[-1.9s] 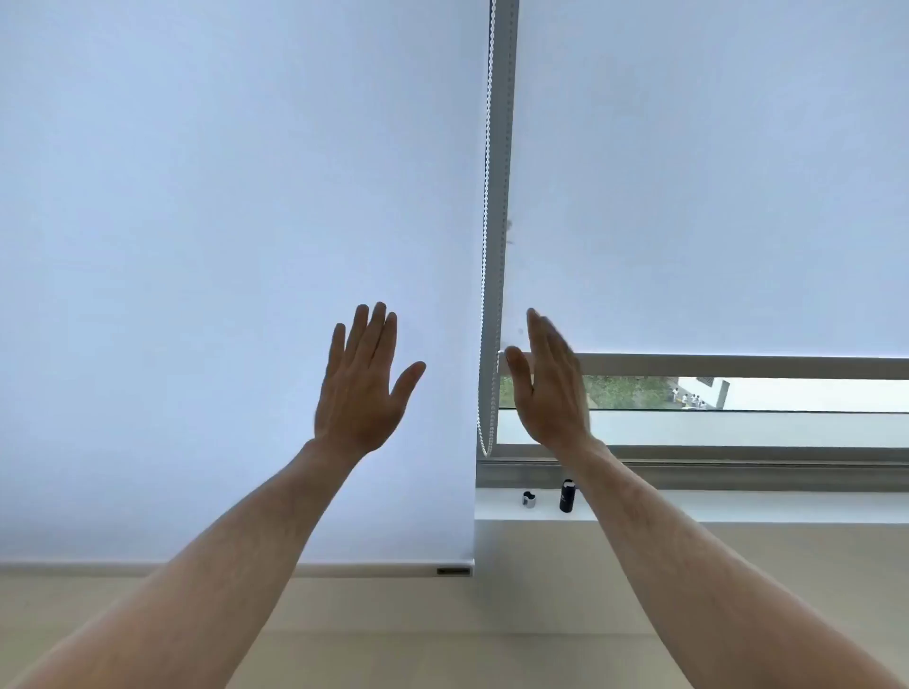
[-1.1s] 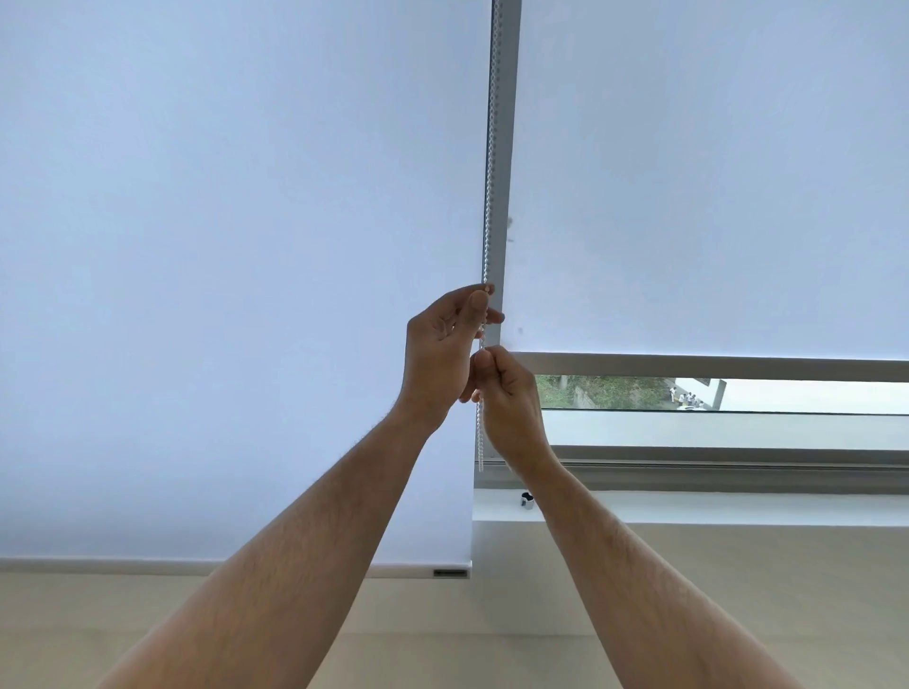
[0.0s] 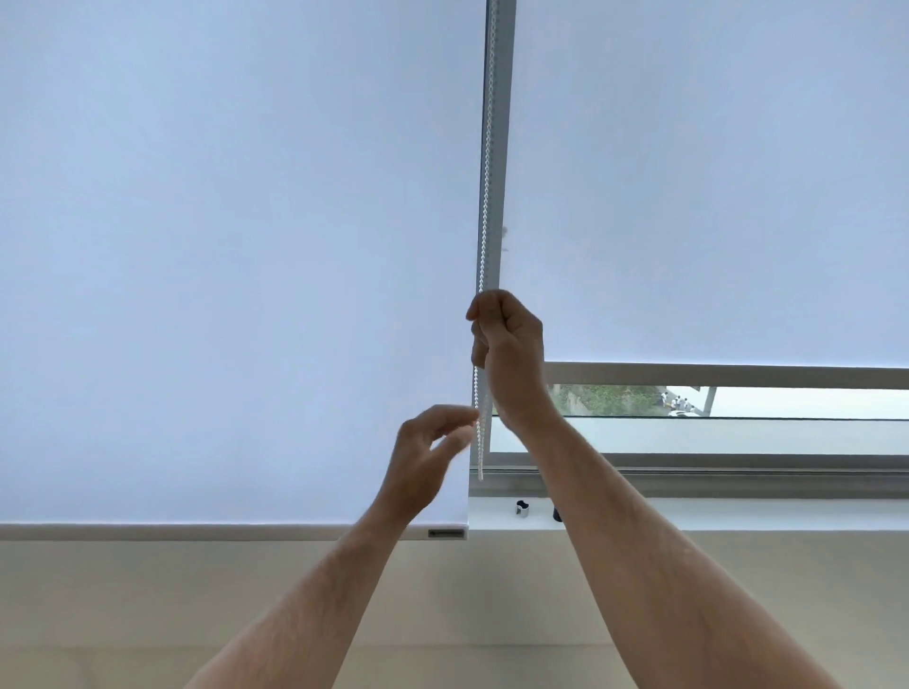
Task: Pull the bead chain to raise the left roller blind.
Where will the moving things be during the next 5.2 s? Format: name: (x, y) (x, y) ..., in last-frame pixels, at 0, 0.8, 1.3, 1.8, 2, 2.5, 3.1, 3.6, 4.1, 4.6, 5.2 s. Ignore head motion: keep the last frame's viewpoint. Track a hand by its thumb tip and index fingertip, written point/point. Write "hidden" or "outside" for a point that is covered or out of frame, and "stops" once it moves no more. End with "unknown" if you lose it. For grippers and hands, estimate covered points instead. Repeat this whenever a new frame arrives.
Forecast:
white bead chain: (481, 270) (486, 257) (495, 233) (492, 229) (491, 214) (488, 180) (511, 197) (496, 178) (496, 152) (510, 135) (507, 105)
white roller blind with labelled bottom bar: (237, 266) (230, 210) (201, 170) (184, 121) (178, 100) (157, 53) (137, 25) outside outside outside outside
left hand: (464, 421)/(475, 411) (486, 351)/(504, 362) (501, 389)/(509, 404) (480, 135)/(506, 156) (504, 127)/(521, 155) (501, 220)/(515, 239) (518, 286)/(525, 307) (492, 62)/(510, 91) (514, 92)/(522, 124) (516, 205)/(522, 230) outside/(516, 13)
right hand: (479, 308)/(469, 326) (520, 280)/(483, 302) (496, 166)/(462, 208) (479, 282)/(450, 315) (475, 299)/(443, 330) (545, 113)/(498, 135) (504, 66)/(488, 111) (494, 198)/(474, 235) (546, 140)/(483, 183) outside/(476, 4) (503, 89)/(473, 136)

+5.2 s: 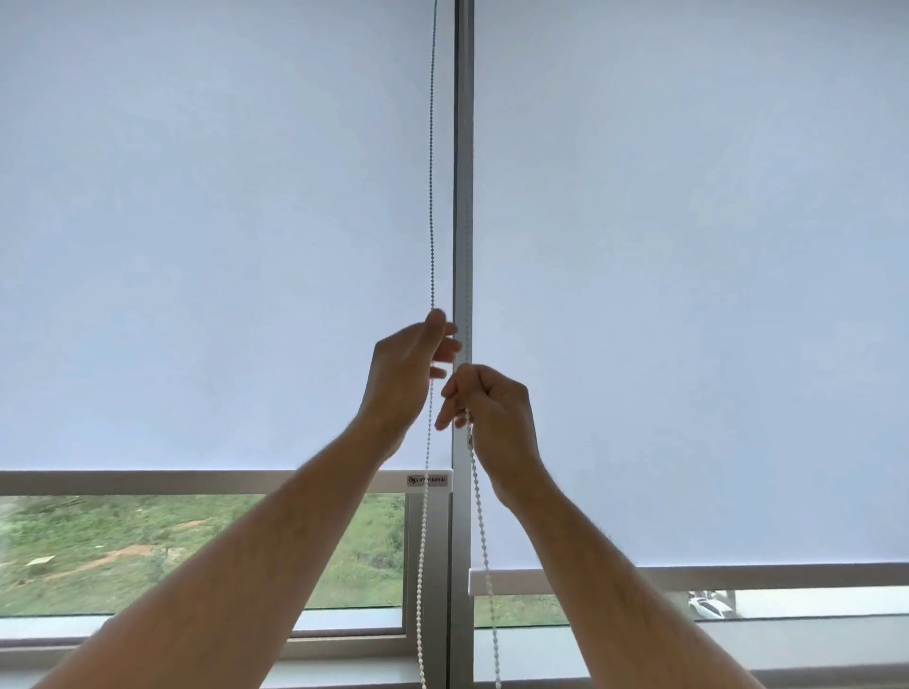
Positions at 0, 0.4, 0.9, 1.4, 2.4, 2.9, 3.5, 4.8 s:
white bead chain: (466, 369) (460, 343) (465, 343) (472, 346) (456, 312) (466, 318) (459, 299) (454, 292)
white roller blind with labelled bottom bar: (227, 241) (215, 213) (191, 188) (202, 181) (183, 122) (162, 92) (170, 44) outside
left hand: (444, 309)/(466, 330) (464, 303)/(475, 325) (470, 368)/(480, 390) (448, 379)/(468, 398) (465, 297)/(474, 322) (474, 384)/(480, 404) (431, 254)/(457, 277) (458, 359)/(463, 374)
right hand: (460, 372)/(440, 404) (470, 393)/(434, 435) (484, 252)/(452, 281) (474, 298)/(458, 319) (504, 290)/(456, 327) (466, 240)/(442, 249) (464, 319)/(449, 347) (457, 241)/(435, 256)

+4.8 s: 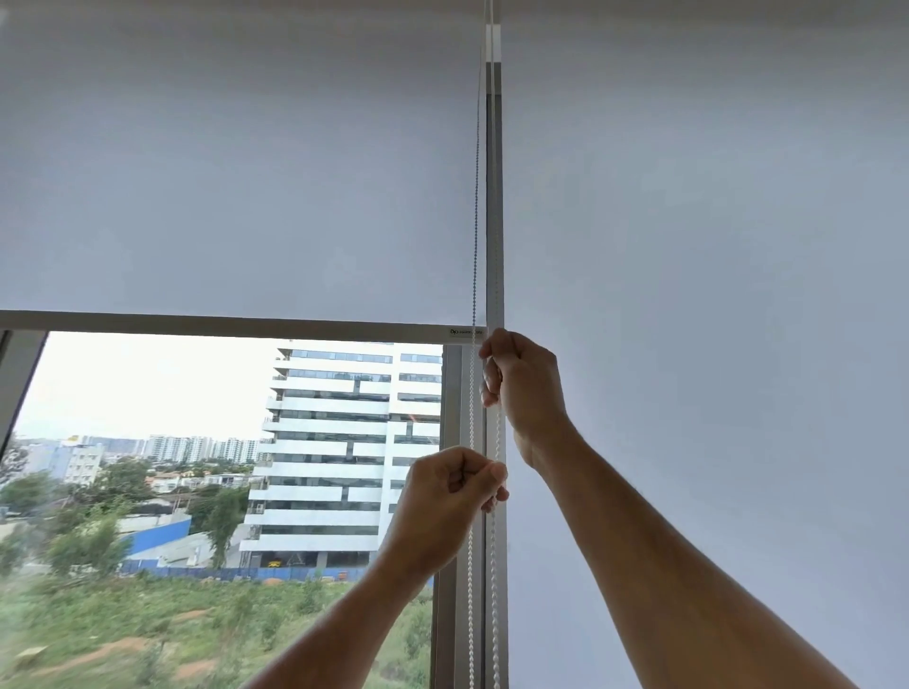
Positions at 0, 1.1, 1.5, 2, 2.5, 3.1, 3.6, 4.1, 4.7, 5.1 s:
white bead chain: (494, 398) (508, 372) (511, 369) (500, 331) (496, 322) (507, 319) (523, 311) (507, 308) (535, 314) (527, 313)
white roller blind with labelled bottom bar: (243, 166) (257, 131) (246, 102) (247, 66) (245, 45) (239, 30) (240, 20) (262, 16) (273, 15) (263, 17)
left hand: (499, 464)/(504, 480) (516, 363)/(530, 381) (523, 424)/(536, 442) (463, 385)/(491, 404) (499, 277)/(505, 292) (519, 335)/(517, 352) (532, 393)/(532, 412) (496, 252)/(513, 285) (550, 315)/(559, 357) (549, 368)/(544, 411)
right hand: (495, 349)/(477, 365) (548, 379)/(493, 419) (509, 292)/(484, 317) (500, 319)/(475, 349) (486, 371)/(463, 408) (547, 268)/(506, 305) (521, 273)/(498, 286) (503, 307)/(479, 339) (584, 285)/(527, 323) (519, 253)/(496, 277)

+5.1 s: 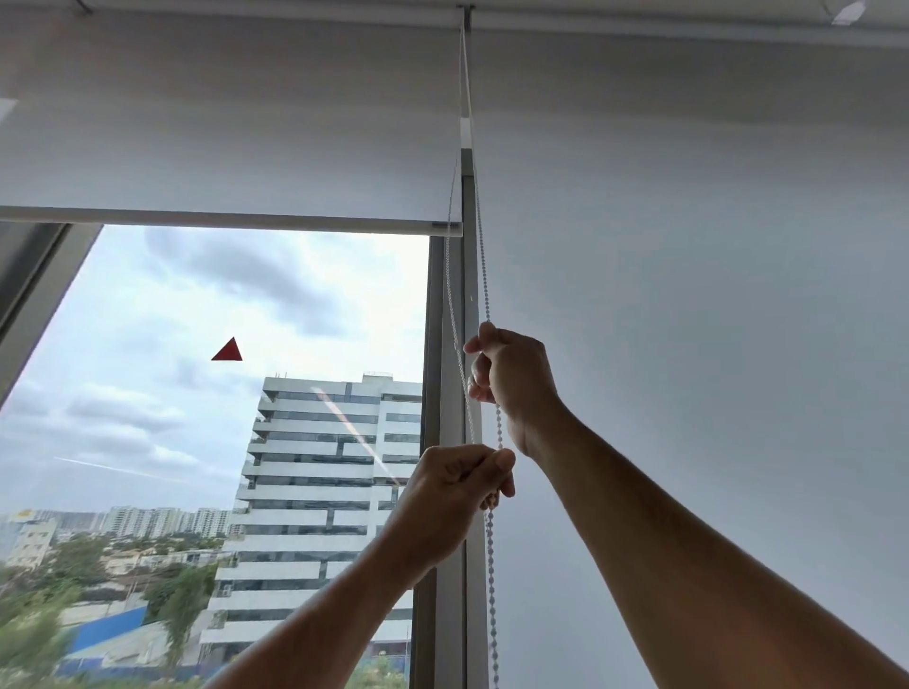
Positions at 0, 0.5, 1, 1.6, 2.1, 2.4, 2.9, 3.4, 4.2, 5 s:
white bead chain: (494, 391) (478, 387) (475, 386) (479, 390) (475, 393) (466, 384) (471, 372) (481, 371) (468, 359) (468, 420)
white roller blind with labelled bottom bar: (232, 122) (239, 120) (242, 111) (229, 106) (235, 113) (235, 99) (233, 86) (221, 67) (210, 44) (247, 103)
left hand: (517, 452)/(515, 497) (431, 373)/(466, 400) (481, 388)/(487, 403) (493, 461)/(495, 482) (443, 420)/(465, 455) (452, 355)/(475, 384) (479, 359)/(495, 388) (501, 423)/(510, 456) (434, 361)/(469, 404) (478, 410)/(478, 404)
right hand: (486, 329)/(463, 353) (476, 386)/(450, 425) (475, 441)/(441, 487) (481, 330)/(454, 360) (479, 367)/(456, 396) (467, 393)/(444, 433) (481, 413)/(447, 453) (491, 322)/(467, 349) (467, 355)/(447, 388) (451, 457)/(440, 480)

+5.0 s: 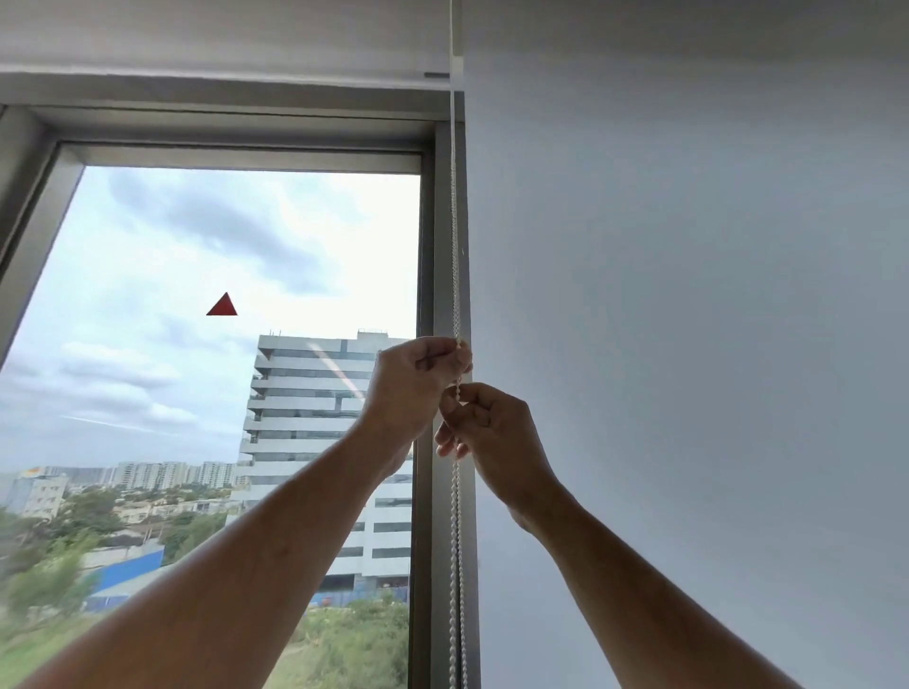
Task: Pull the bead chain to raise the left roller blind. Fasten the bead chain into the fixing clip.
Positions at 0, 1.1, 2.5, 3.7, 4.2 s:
white bead chain: (457, 362) (461, 588) (460, 654) (462, 653) (475, 654)
left hand: (467, 353)/(467, 348) (475, 686)/(471, 666) outside outside outside
right hand: (442, 396)/(432, 417) outside outside outside outside

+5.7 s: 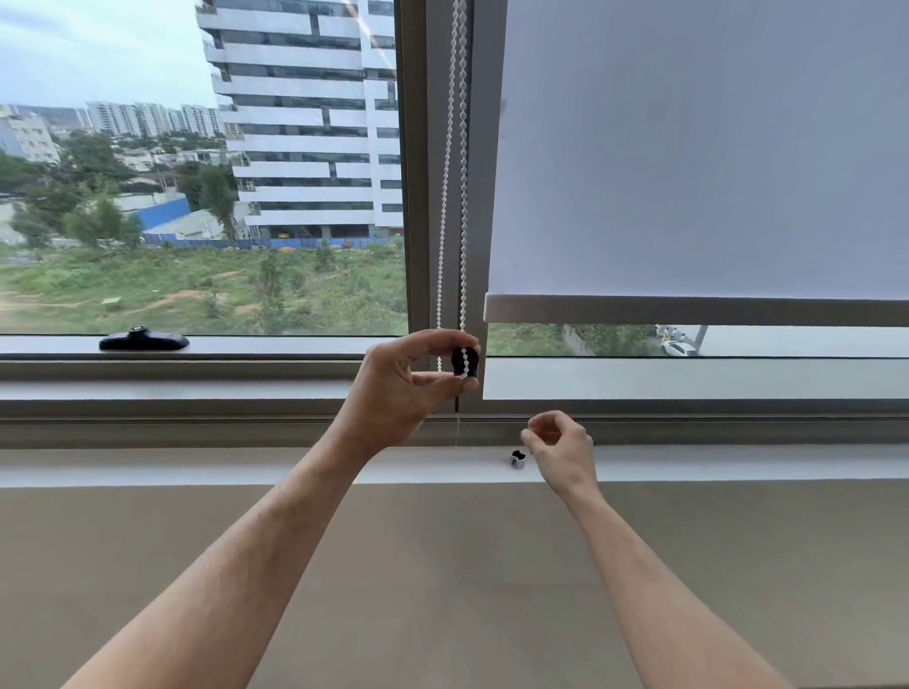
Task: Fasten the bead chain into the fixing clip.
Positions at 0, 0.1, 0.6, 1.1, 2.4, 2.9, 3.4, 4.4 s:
white bead chain: (454, 213) (453, 213) (460, 200) (480, 201) (464, 194) (470, 195) (482, 200) (462, 213)
black clip body: (464, 361) (465, 361) (467, 357) (467, 362) (461, 372) (454, 368) (444, 355) (437, 353)
small gray and black clip cap: (517, 459) (517, 459) (520, 456) (494, 394) (471, 347) (462, 321) (450, 305) (462, 326)
left hand: (475, 385)/(476, 346) (476, 384)/(478, 344) (475, 378)/(476, 338) (482, 388)/(482, 341) (475, 400)/(483, 337) (462, 381)/(483, 328) (453, 368)/(474, 318) (459, 374)/(454, 337)
right hand: (524, 436)/(527, 431) (522, 454)/(523, 444) (522, 459)/(516, 459) (486, 396)/(491, 386) (484, 350)/(465, 320) (481, 315)/(455, 287) (468, 298)/(442, 278) (465, 326)/(467, 311)

